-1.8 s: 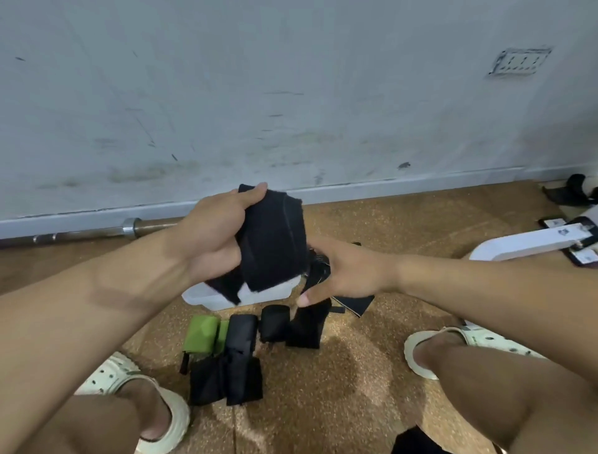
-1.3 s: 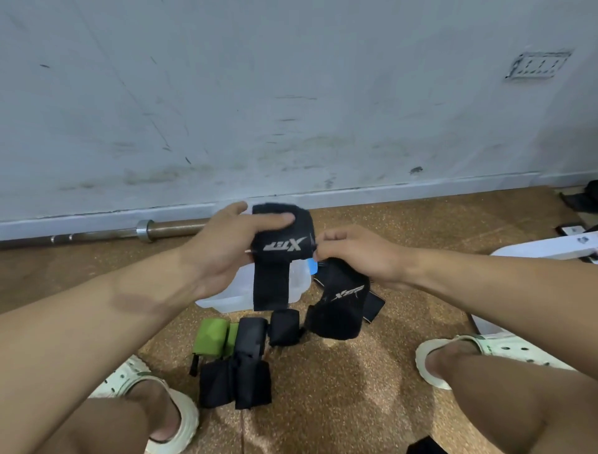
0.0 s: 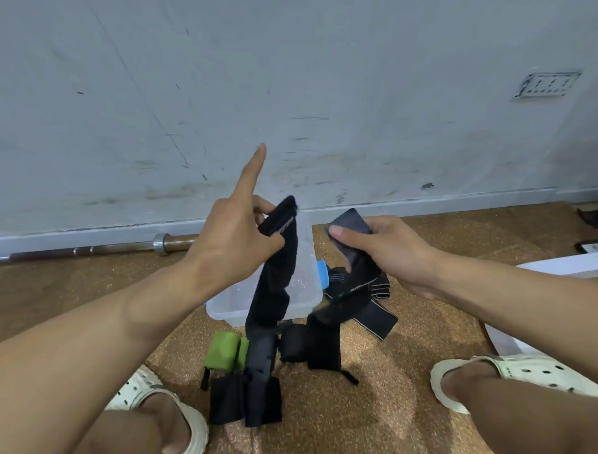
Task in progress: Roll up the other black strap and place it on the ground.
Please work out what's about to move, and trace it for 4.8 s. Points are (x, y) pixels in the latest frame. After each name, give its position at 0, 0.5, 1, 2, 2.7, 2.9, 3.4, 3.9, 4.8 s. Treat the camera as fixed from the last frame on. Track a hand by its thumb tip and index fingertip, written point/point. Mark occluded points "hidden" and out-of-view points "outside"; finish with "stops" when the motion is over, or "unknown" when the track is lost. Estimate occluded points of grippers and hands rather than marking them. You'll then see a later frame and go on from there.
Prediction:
black XTEP wrist strap: (276, 271) (304, 250) (304, 259) (298, 257) (288, 254) (291, 247) (296, 251) (297, 255) (304, 245)
black XTEP wrist strap: (350, 290) (350, 296) (375, 335) (366, 337) (327, 307) (322, 293) (319, 291) (320, 293) (313, 302)
left hand: (281, 236)/(260, 144) (303, 223)/(268, 170) (287, 213)/(251, 188) (289, 206)/(251, 185) (282, 224)/(249, 195) (295, 228)/(256, 193) (299, 222)/(272, 190) (308, 231)/(275, 187) (292, 219)/(274, 213)
right hand: (330, 230)/(342, 248) (324, 227)/(321, 230) (312, 243)/(305, 238) (320, 239)/(318, 251) (325, 225)/(329, 232) (322, 223)/(326, 229) (324, 224)/(328, 226) (321, 223)/(332, 226) (315, 250)/(316, 255)

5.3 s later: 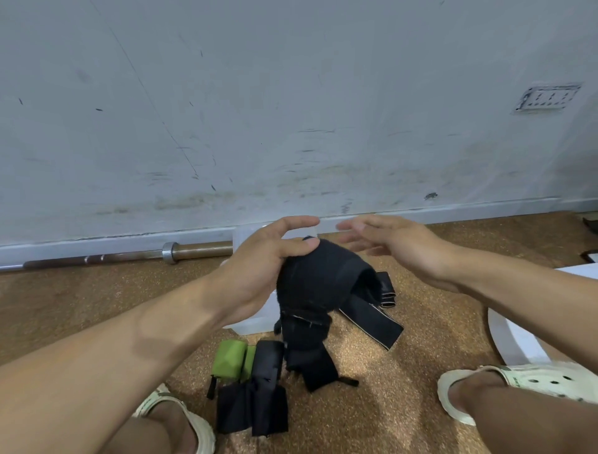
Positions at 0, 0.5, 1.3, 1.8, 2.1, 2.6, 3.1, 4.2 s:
black XTEP wrist strap: (325, 276) (352, 267) (331, 269) (338, 282) (338, 289) (327, 277) (333, 279) (327, 280)
black XTEP wrist strap: (306, 332) (325, 358) (337, 350) (332, 363) (340, 365) (322, 358) (331, 359) (319, 360)
left hand: (316, 242)/(323, 224) (309, 237)/(317, 235) (329, 230)/(326, 225) (323, 225)/(338, 230) (318, 221)/(338, 234) (320, 236)/(321, 216) (325, 229)/(335, 226) (320, 222)/(330, 227)
right hand: (354, 227)/(337, 231) (347, 225)/(340, 241) (340, 231)/(361, 210) (336, 245)/(344, 219) (338, 249)/(337, 230) (350, 242)/(333, 219) (344, 237)/(342, 215) (337, 244)/(336, 216)

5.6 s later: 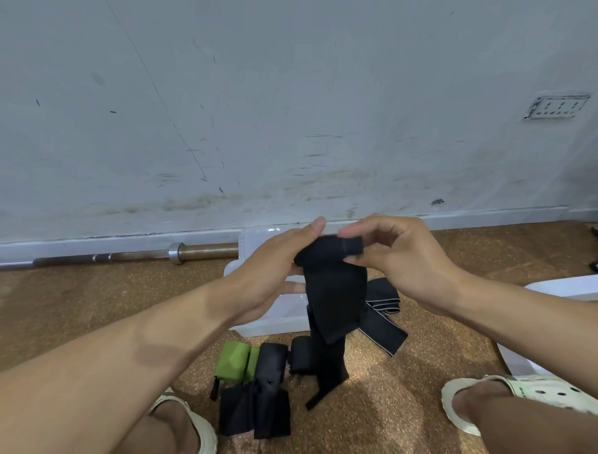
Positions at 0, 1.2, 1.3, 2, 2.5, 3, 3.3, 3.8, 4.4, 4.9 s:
black XTEP wrist strap: (335, 276) (334, 274) (333, 274) (332, 268) (324, 271) (326, 263) (321, 253) (321, 245) stops
black XTEP wrist strap: (328, 356) (341, 359) (334, 359) (330, 363) (323, 337) (321, 344) (317, 329) (317, 306) (318, 278) (319, 285)
left hand: (323, 223)/(339, 243) (329, 233)/(341, 243) (327, 227)/(343, 239) (333, 246)/(327, 221) (327, 242)/(308, 202) (327, 229)/(329, 227) (324, 242)/(322, 216) (328, 246)/(328, 216) (318, 235)/(319, 219) (328, 231)/(325, 222)
right hand: (347, 258)/(341, 239) (342, 262)/(337, 224) (343, 260)/(336, 222) (346, 246)/(333, 218) (337, 259)/(333, 224) (345, 260)/(338, 221) (350, 229)/(331, 212) (342, 259)/(333, 218) (347, 243)/(339, 201) (344, 250)/(334, 221)

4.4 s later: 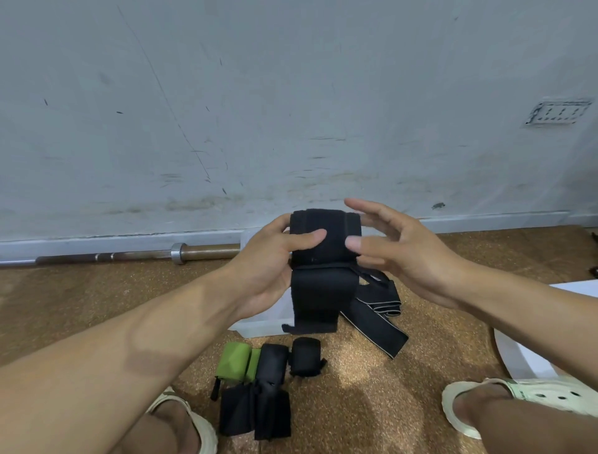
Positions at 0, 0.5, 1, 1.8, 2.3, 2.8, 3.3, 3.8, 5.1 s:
black XTEP wrist strap: (325, 239) (327, 242) (328, 245) (331, 251) (331, 252) (330, 252) (333, 249) (334, 252) (336, 274)
black XTEP wrist strap: (322, 279) (324, 286) (320, 289) (326, 285) (333, 292) (331, 285) (332, 267) (334, 257) (336, 274)
left hand: (323, 236)/(324, 221) (333, 232)/(329, 224) (340, 252)/(328, 224) (335, 258)/(327, 223) (329, 235)/(330, 229) (335, 252)/(325, 220) (332, 261)/(321, 218) (334, 253)/(324, 223) (321, 229)/(314, 242)
right hand: (352, 244)/(343, 203) (348, 251)/(338, 223) (347, 257)/(335, 220) (349, 253)/(334, 229) (341, 270)/(340, 228) (348, 247)/(331, 233) (349, 254)/(339, 222) (349, 240)/(339, 232) (320, 279)/(344, 203)

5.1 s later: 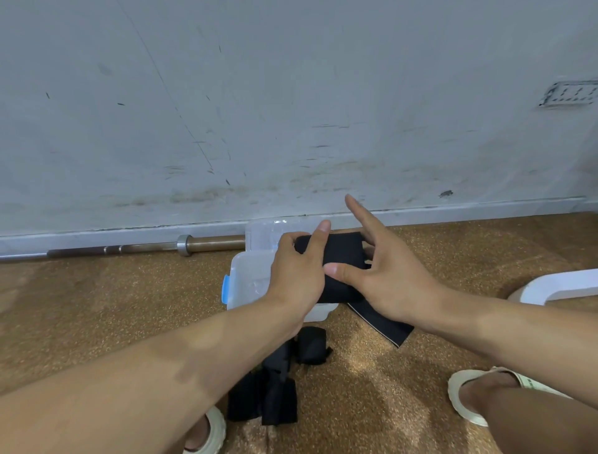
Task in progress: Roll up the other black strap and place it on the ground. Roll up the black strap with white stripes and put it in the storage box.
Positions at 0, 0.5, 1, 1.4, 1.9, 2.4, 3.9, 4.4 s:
black XTEP wrist strap: (338, 262) (330, 253) (328, 287) (334, 332) (312, 366) (315, 402) (313, 393) (314, 395)
black XTEP wrist strap: (338, 262) (330, 253) (328, 287) (334, 332) (312, 366) (315, 402) (313, 393) (314, 395)
black strap with white stripes: (385, 324) (385, 324) (385, 324) (385, 324) (385, 324) (385, 324) (385, 324) (364, 279)
left hand: (323, 217)/(316, 231) (310, 212)/(299, 225) (319, 245)/(293, 242) (314, 337)/(301, 297) (296, 341)/(287, 306) (300, 355)/(300, 318) (309, 348)/(312, 314) (352, 303)/(353, 283)
right hand: (322, 267)/(346, 190) (317, 264)/(337, 211) (325, 299)/(336, 223) (333, 352)/(326, 273) (308, 380)/(316, 316) (311, 408)/(317, 371) (321, 357)/(332, 354) (362, 307)/(366, 288)

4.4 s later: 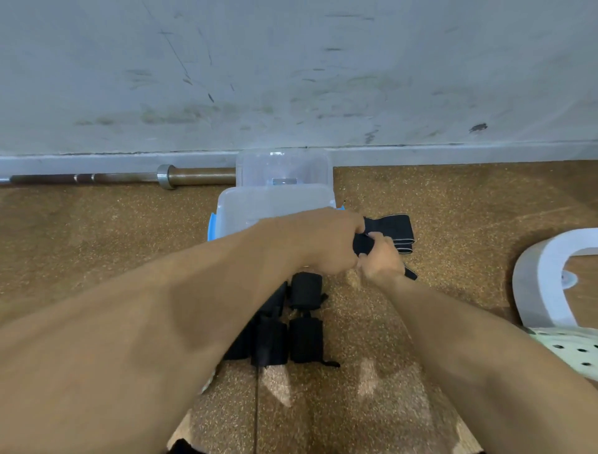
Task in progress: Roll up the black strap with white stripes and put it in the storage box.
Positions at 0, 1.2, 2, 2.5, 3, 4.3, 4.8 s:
black strap with white stripes: (385, 236) (397, 247) hidden hidden (362, 412) (395, 339) hidden
left hand: (358, 258)/(360, 232) (332, 278)/(337, 242) (337, 204)/(304, 135) (337, 190)/(297, 124) (340, 182)/(307, 122) (339, 142)/(312, 112) (303, 207)/(293, 154)
right hand: (364, 255)/(371, 234) (389, 240)/(382, 225) (372, 199)/(376, 199) (367, 287)/(349, 176) (363, 215)/(352, 177) (371, 185)/(381, 185) (338, 275)/(332, 259)

